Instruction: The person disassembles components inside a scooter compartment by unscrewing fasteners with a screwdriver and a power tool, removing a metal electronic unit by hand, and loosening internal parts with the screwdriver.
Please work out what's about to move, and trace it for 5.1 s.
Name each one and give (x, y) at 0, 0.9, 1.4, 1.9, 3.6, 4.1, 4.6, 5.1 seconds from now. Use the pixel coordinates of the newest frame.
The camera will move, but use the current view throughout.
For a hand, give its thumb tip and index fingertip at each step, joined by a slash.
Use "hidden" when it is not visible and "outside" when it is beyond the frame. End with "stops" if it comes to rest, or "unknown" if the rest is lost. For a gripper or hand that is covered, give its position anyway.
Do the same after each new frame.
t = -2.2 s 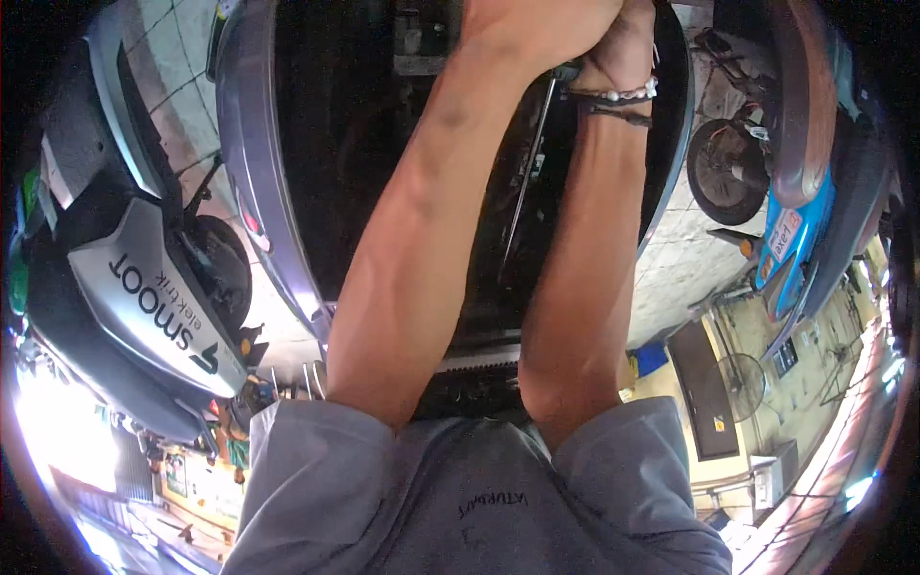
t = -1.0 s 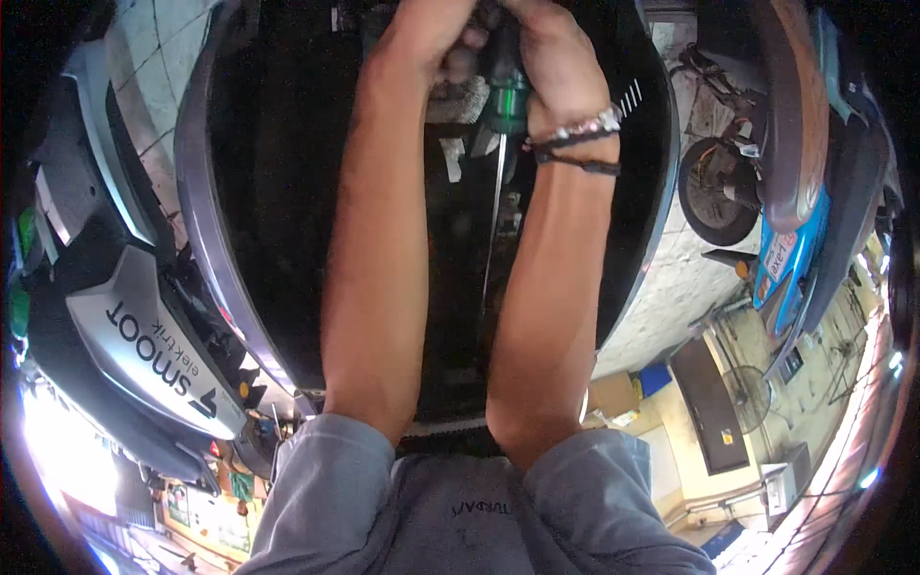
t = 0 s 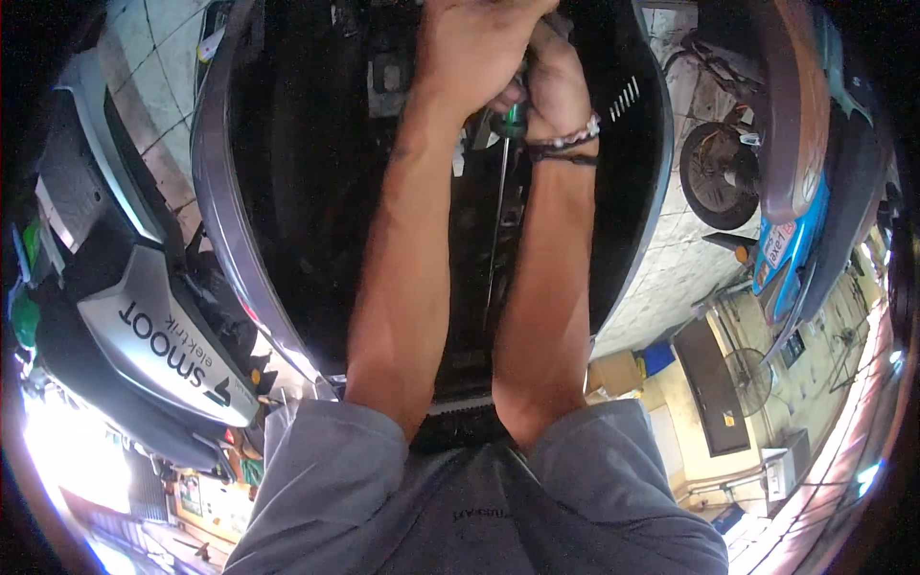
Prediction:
left hand: outside/(536, 22) outside (505, 205)/(496, 185) (503, 232)/(503, 209) (521, 243)/(489, 223) (503, 244)/(486, 229) (512, 243)/(493, 217) (500, 239)/(486, 216)
right hand: (526, 6)/outside outside outside (474, 5)/outside unknown

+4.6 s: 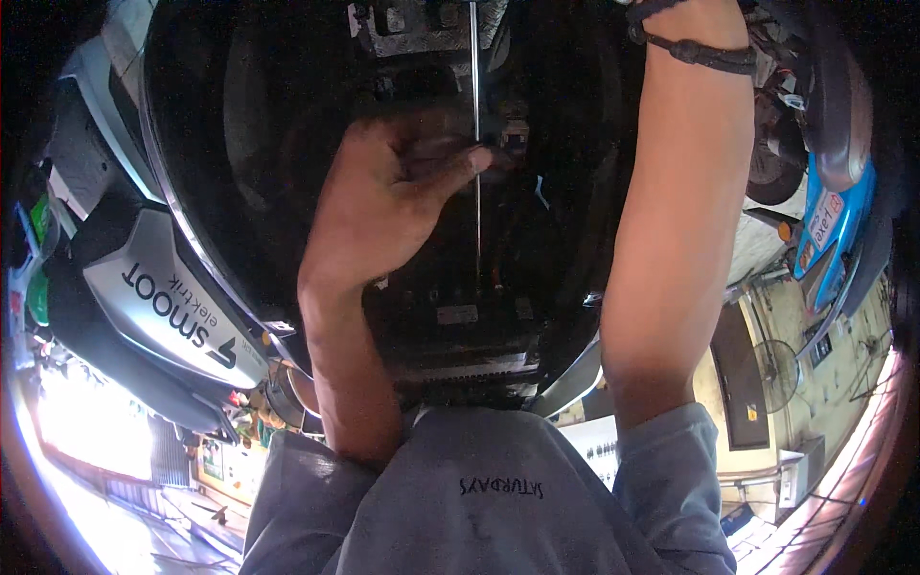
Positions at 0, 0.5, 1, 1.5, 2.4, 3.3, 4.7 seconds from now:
long screwdriver with green and black handle: (476, 72) (483, 71) (477, 71) hidden hidden outside (529, 57)
left hand: (502, 160)/(480, 131) (492, 162)/(477, 136) (502, 171)/(483, 135) (458, 278)/(452, 243) (467, 294)/(443, 268) (429, 151)/(414, 143) (546, 89)/(540, 84)

